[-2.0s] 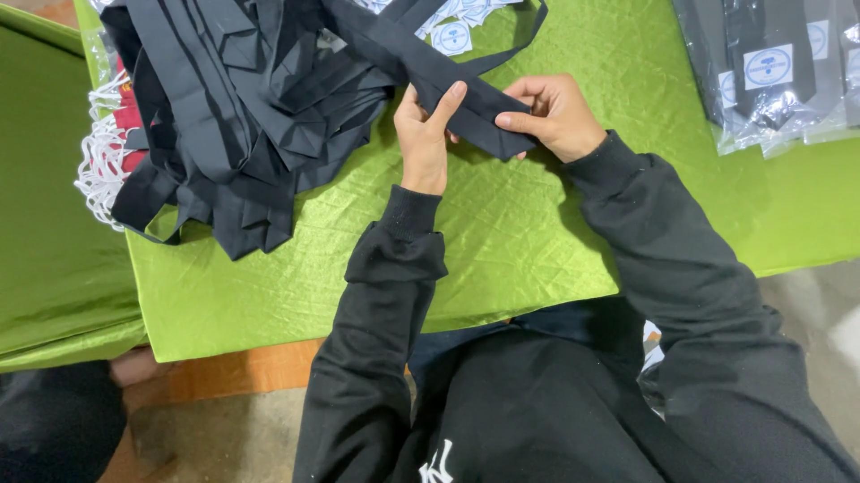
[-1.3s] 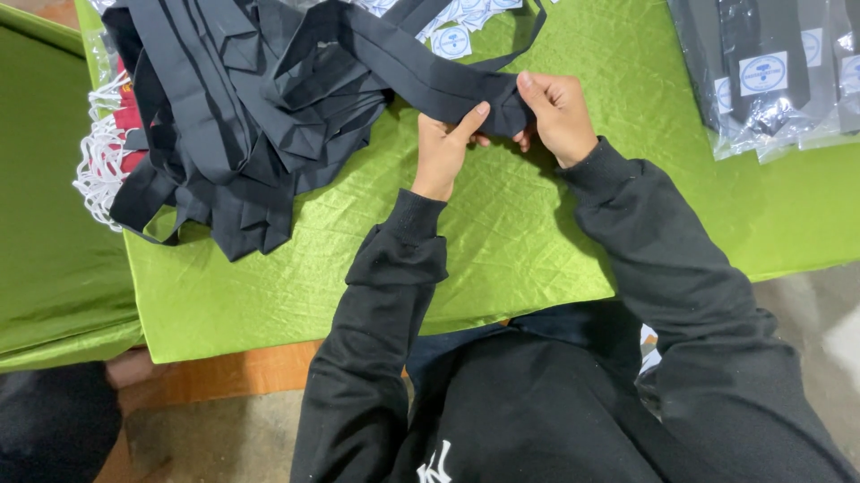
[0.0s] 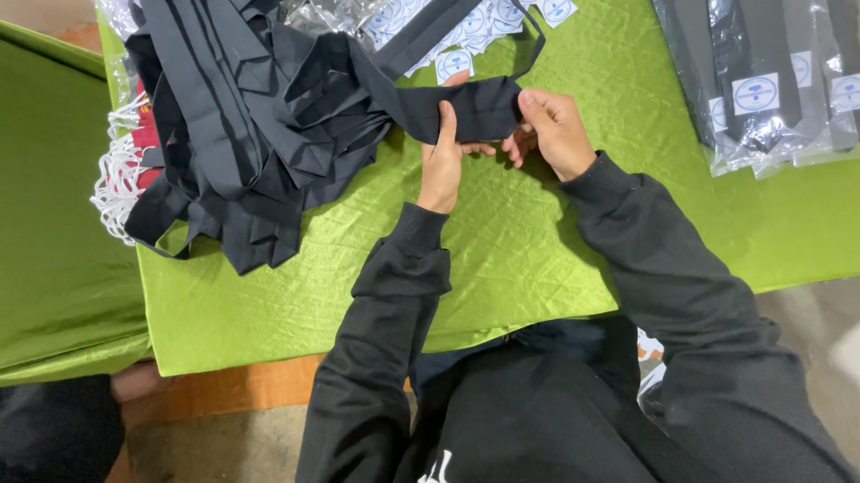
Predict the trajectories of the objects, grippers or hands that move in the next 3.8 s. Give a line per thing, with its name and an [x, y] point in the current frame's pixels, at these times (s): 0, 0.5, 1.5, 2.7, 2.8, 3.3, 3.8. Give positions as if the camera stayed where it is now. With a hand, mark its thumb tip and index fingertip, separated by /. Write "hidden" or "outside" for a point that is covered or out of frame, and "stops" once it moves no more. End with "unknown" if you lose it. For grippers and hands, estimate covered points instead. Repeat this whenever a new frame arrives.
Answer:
black necktie: [410, 107] [406, 88] [418, 72] [428, 76] [431, 70] [434, 81] [459, 74]
left hand: [449, 104]/[464, 85] [484, 120]/[472, 82] [473, 128]/[468, 101] [473, 116]/[466, 125] [480, 122]/[472, 98] [486, 124]/[486, 120] [494, 140]/[494, 102]
right hand: [513, 102]/[504, 127] [496, 123]/[517, 138] [502, 112]/[519, 144] [492, 132]/[530, 147] [492, 130]/[520, 139] [496, 121]/[513, 139] [510, 106]/[536, 140]

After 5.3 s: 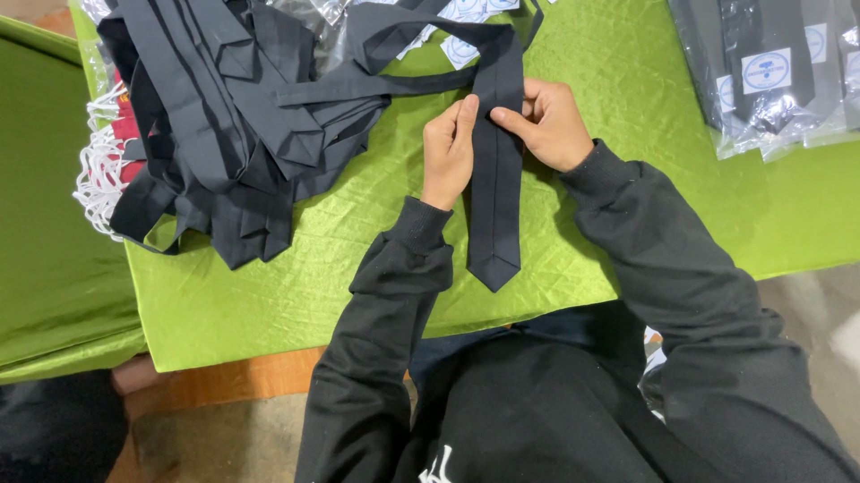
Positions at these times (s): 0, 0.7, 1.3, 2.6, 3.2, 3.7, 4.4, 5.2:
black necktie: [497, 67] [494, 75] [498, 82] [462, 94] [473, 99] [444, 136] [490, 110] [495, 113]
left hand: [475, 103]/[471, 134] [485, 110]/[469, 72] [483, 113]/[492, 104] [484, 114]/[433, 59] [533, 145]/[499, 97] [482, 130]/[469, 71] [472, 112]/[470, 100] [474, 113]/[460, 111]
right hand: [497, 105]/[502, 105] [493, 117]/[485, 87] [499, 121]/[505, 143] [502, 101]/[495, 123] [548, 94]/[560, 139] [511, 134]/[517, 49] [544, 80]/[547, 73] [545, 74]/[542, 57]

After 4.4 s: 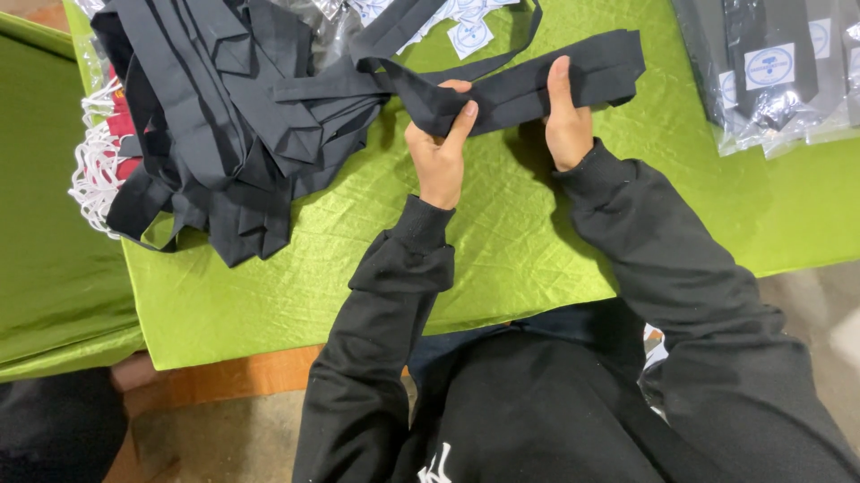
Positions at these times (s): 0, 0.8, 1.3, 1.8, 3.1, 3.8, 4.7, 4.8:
black necktie: [490, 103] [495, 106] [501, 98] [495, 103] [499, 102] [511, 96] [551, 106] [557, 100]
left hand: [472, 105]/[470, 93] [474, 107]/[460, 104] [472, 104]/[468, 90] [455, 100]/[391, 71] [436, 104]/[436, 83] [449, 110]/[456, 90] [476, 116]/[481, 105] [460, 110]/[460, 100]
right hand: [545, 72]/[548, 66] [546, 67]/[542, 50] [536, 68]/[507, 110] [525, 75]/[498, 119] [539, 68]/[510, 117] [549, 71]/[510, 98] [491, 114]/[492, 147] [502, 96]/[486, 127]

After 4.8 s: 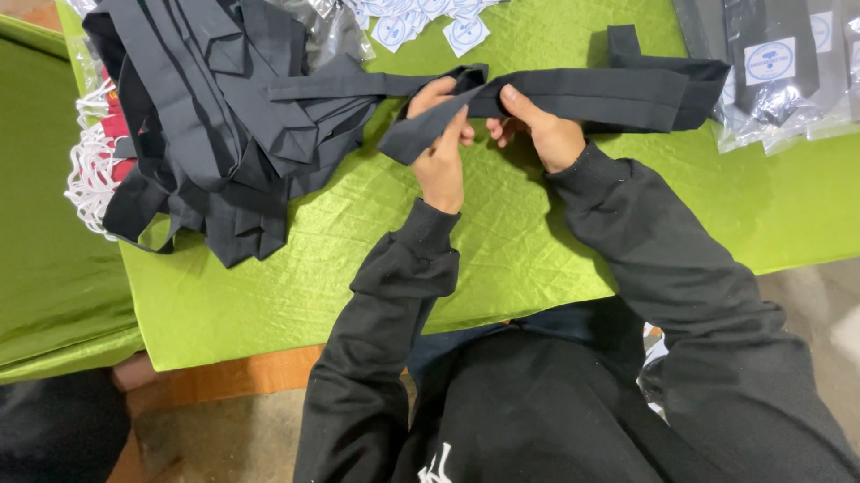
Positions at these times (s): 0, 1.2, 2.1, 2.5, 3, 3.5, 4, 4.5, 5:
black necktie: [558, 97] [562, 88] [579, 87] [582, 106] [609, 68] [607, 61] [603, 53] [596, 55] [595, 48]
left hand: [459, 107]/[460, 98] [457, 113]/[457, 84] [467, 107]/[475, 85] [450, 105]/[439, 82] [442, 94]/[396, 62] [395, 99]/[417, 105] [421, 97]/[406, 72] [446, 103]/[424, 128] [444, 99]/[441, 101]
right hand: [501, 93]/[486, 124] [500, 96]/[479, 90] [517, 85]/[495, 110] [514, 88]/[489, 128] [573, 48]/[544, 73] [557, 44]/[536, 70] [542, 56]/[522, 72] [514, 86]/[498, 73] [517, 85]/[498, 77]

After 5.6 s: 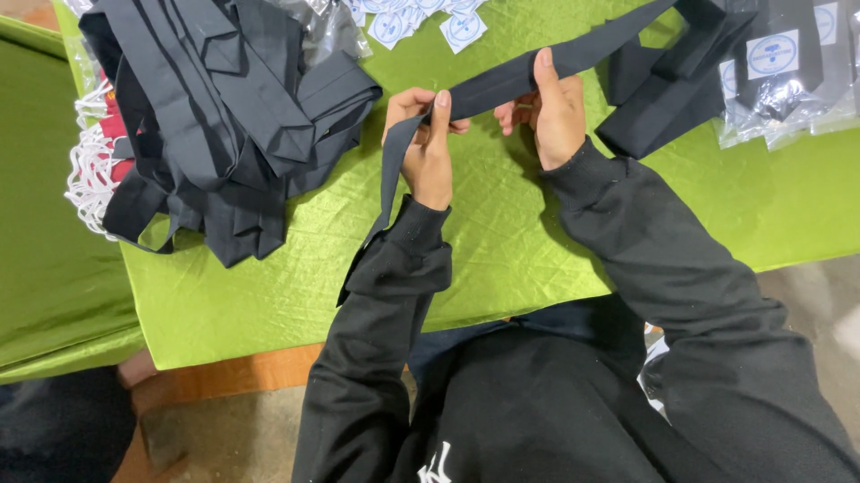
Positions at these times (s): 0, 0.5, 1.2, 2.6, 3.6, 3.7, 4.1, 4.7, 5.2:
black necktie: [594, 47] [598, 60] [576, 63] [591, 74] [603, 66] [607, 71] [611, 71] [615, 80] [617, 81]
left hand: [445, 96]/[437, 100] [446, 91]/[458, 90] [462, 103]/[475, 89] [443, 97]/[459, 79] [440, 95]/[455, 76] [448, 96]/[463, 77] [473, 105]/[474, 85] [470, 102]/[478, 85] [479, 103]/[476, 87]
right hand: [535, 64]/[497, 89] [515, 83]/[494, 53] [505, 89]/[499, 86] [521, 81]/[492, 81] [520, 74]/[498, 68] [505, 92]/[492, 61] [501, 91]/[495, 79] [505, 78]/[498, 97] [497, 90]/[495, 93]

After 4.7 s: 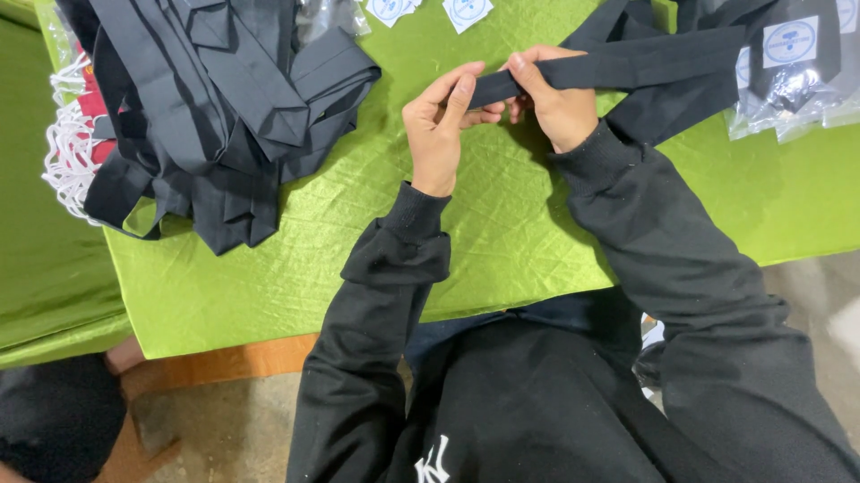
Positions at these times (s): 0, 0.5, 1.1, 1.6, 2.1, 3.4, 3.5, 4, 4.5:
black necktie: [625, 64] [627, 66] [630, 67] [644, 50] [639, 52] [638, 48] [639, 49] [598, 2] [609, 7]
left hand: [473, 84]/[482, 67] [483, 86]/[480, 69] [487, 88]/[481, 72] [471, 86]/[465, 61] [490, 89]/[482, 57] [515, 103]/[528, 78] [511, 101]/[520, 83] [283, 75]/[278, 48] [188, 142]/[145, 100]
right hand: [510, 59]/[502, 80] [502, 73]/[499, 76] [503, 70]/[505, 78] [603, 18]/[551, 21] [558, 31]/[533, 34] [553, 57]/[483, 45] [543, 60]/[489, 36] outside outside

